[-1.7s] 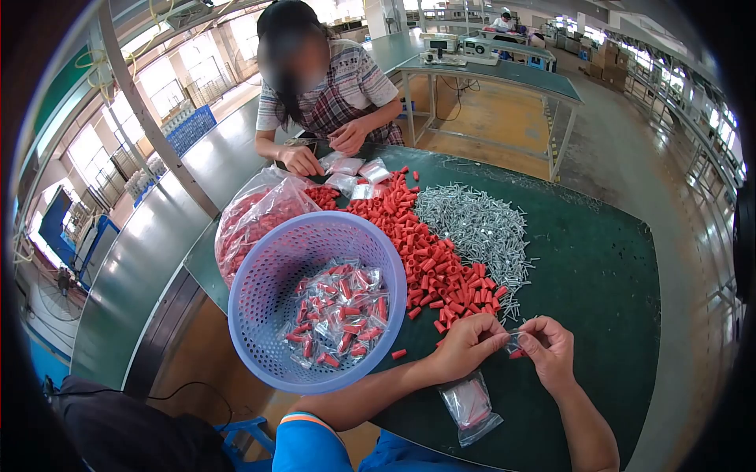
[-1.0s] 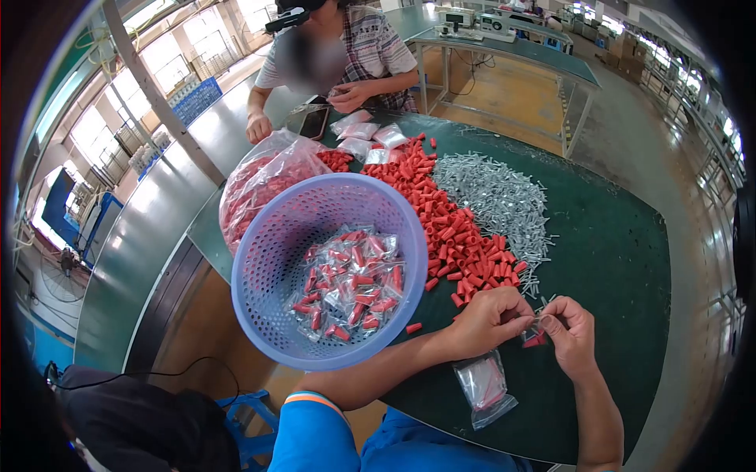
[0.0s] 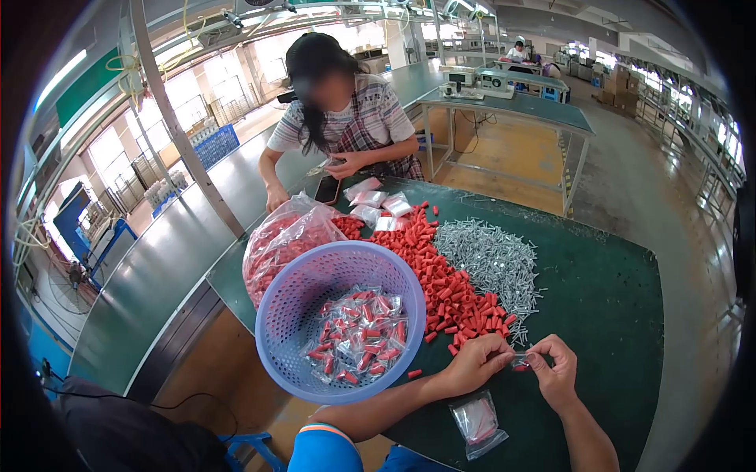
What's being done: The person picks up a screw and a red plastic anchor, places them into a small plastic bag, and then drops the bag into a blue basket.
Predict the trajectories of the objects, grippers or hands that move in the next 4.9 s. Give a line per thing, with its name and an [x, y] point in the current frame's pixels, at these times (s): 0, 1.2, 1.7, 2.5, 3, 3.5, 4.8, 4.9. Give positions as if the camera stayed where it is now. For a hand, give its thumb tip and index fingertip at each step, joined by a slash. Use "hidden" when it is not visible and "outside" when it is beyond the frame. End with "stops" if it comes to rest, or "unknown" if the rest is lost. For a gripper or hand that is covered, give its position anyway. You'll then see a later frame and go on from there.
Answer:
small clear bag with red anchor and screws: [520, 361] [535, 355] [520, 376] hidden hidden hidden hidden hidden
left hand: [509, 356]/[507, 357] [507, 348]/[501, 347] [512, 369]/[511, 367] [497, 334]/[514, 334] [497, 335]/[514, 335] [497, 343]/[514, 332] [512, 368]/[500, 363] [515, 373]/[501, 365]
right hand: [527, 356]/[531, 357] [541, 346]/[541, 352] [524, 365]/[524, 366] outside [593, 434]/[569, 446] outside [527, 362]/[528, 363] [522, 365]/[523, 367]

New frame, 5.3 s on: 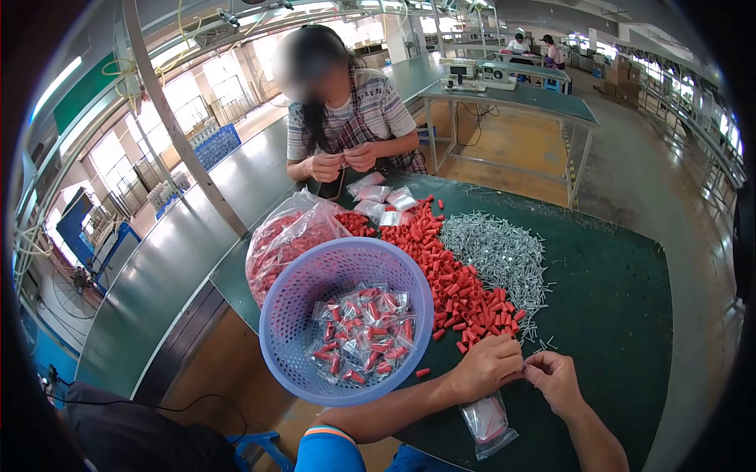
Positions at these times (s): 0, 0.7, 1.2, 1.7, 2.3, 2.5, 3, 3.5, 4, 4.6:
small clear zip bag: [523, 368] [521, 361] [529, 360] [530, 355] [504, 316] [552, 454] [510, 439] [534, 377] [531, 372] [531, 370]
red plastic anchor: [422, 372] [422, 372] [422, 372] [422, 372] [422, 372] [422, 372] [446, 362] [541, 361] [533, 364] hidden
left hand: [522, 372]/[513, 368] [513, 358]/[514, 356] [518, 371]/[529, 355] [523, 355]/[519, 358] [486, 315]/[489, 324] [519, 471]/[527, 461] [495, 453]/[498, 443] [531, 378]/[533, 371] [523, 378]/[529, 368] [523, 377]/[528, 367]
right hand: [525, 366]/[524, 367] [525, 366]/[528, 364] [535, 360]/[533, 365] [536, 356]/[531, 366] [506, 374]/[501, 364] [507, 351]/[503, 341] [451, 368]/[451, 361] [543, 368]/[541, 354] [540, 370]/[537, 357] [539, 375]/[542, 366]

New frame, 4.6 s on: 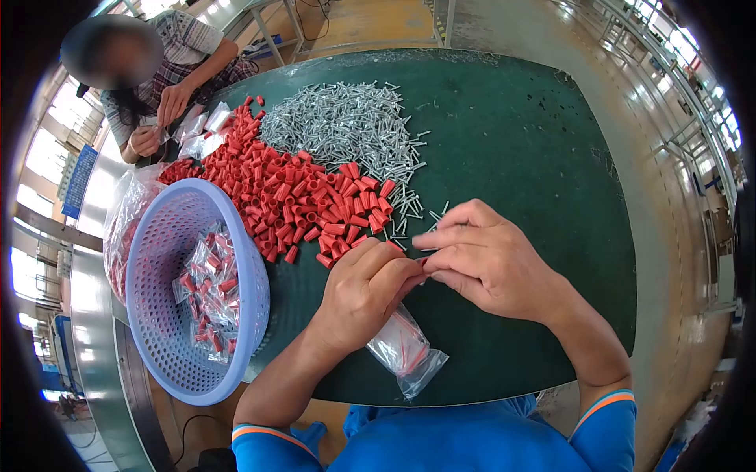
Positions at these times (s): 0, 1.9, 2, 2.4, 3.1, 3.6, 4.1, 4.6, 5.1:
small clear zip bag: [423, 270] hidden [440, 283] [461, 323] [455, 310] [444, 289] [428, 284] [418, 258] [420, 272]
red plastic anchor: hidden hidden [440, 284] [461, 325] [455, 312] [445, 290] [434, 276] [423, 261] hidden
silver screw: hidden hidden hidden hidden hidden [442, 233] [426, 270] hidden hidden
silver screw: hidden hidden hidden hidden hidden hidden hidden [452, 217] [417, 267]

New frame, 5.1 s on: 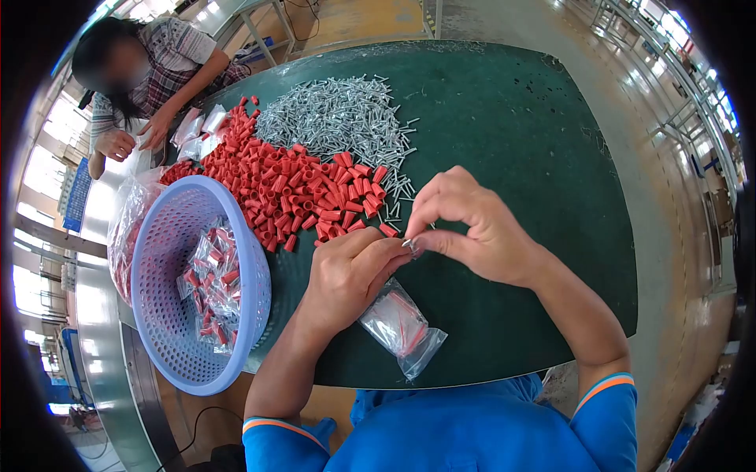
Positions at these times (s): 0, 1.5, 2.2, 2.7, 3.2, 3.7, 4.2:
small clear zip bag: [412, 249] [415, 237] [409, 245] [418, 234] [409, 242] [418, 243] [424, 251]
red plastic anchor: hidden [419, 244] [422, 243] [424, 242] [423, 246] [423, 249] [431, 259]
left hand: [403, 258]/[399, 248] [397, 240]/[395, 240] [402, 244]/[398, 242] [394, 234]/[395, 234] [402, 242]/[399, 239] stops
right hand: [423, 241]/[421, 231] [422, 224]/[414, 221] [410, 233]/[406, 231] [419, 216]/[414, 216] [411, 239]/[415, 237] [421, 233]/[424, 231] [420, 242]/[423, 235]

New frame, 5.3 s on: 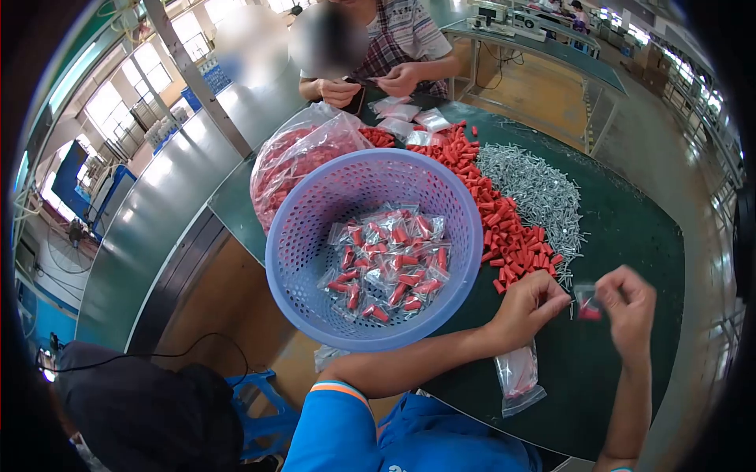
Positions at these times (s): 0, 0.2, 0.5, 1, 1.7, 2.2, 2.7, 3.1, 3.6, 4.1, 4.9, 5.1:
small clear zip bag: [588, 302] [524, 203] hidden hidden hidden hidden hidden hidden hidden hidden hidden hidden
clear pack of small zip bags: [519, 375] [519, 375] [519, 375] [538, 359] [559, 317] [560, 325] [557, 336] [562, 339] [563, 328] [563, 335] [566, 333] [568, 330]
left hand: [563, 299]/[559, 301] [560, 305]/[558, 303] [559, 298]/[561, 292] [560, 322]/[572, 315] [552, 320]/[569, 302] [555, 320]/[569, 303] [555, 327]/[571, 314] [560, 334]/[576, 321] [561, 323]/[569, 307] [561, 330]/[572, 317] [564, 328]/[572, 315] [564, 325]/[571, 310]
right hand: [602, 280]/[603, 290] [555, 205]/[548, 197] [564, 296]/[564, 287] [572, 361]/[570, 357] [590, 333]/[594, 321] [595, 343]/[589, 341] [578, 346]/[579, 328] [581, 337]/[581, 329] [588, 340]/[593, 330] [584, 346]/[584, 335] [592, 333]/[595, 334] [594, 336]/[599, 333]

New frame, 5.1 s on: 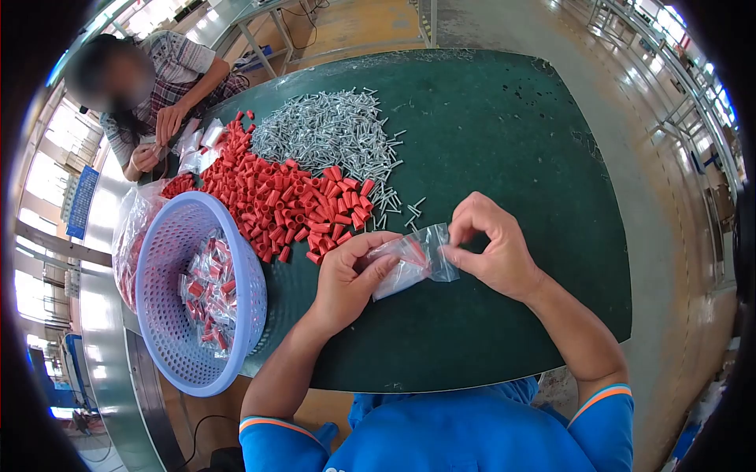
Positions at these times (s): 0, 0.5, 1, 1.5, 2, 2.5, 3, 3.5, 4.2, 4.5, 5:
clear pack of small zip bags: [411, 261] [410, 271] [414, 266] [417, 250] [410, 253] [407, 259] [379, 280] [371, 304] stops
bunch of empty zip bags: hidden hidden hidden hidden hidden hidden [444, 235] [413, 254] hidden hidden hidden
left hand: [395, 262]/[398, 239] [411, 268]/[405, 250] [408, 269]/[410, 247] [413, 270]/[406, 232] [403, 262]/[408, 239] [393, 249]/[400, 249] [365, 272]/[364, 269] [441, 294]/[414, 226] [314, 189]/[321, 235] [391, 238]/[376, 233] [407, 249]/[402, 252]
right hand: [448, 252]/[454, 245] [430, 277]/[424, 256] [435, 265]/[442, 256] [444, 249]/[442, 242] [438, 257]/[441, 249] [439, 248]/[436, 242] [455, 231]/[450, 228] [425, 250]/[426, 242] [432, 249]/[430, 231] [415, 237]/[430, 230] [393, 231]/[409, 232]

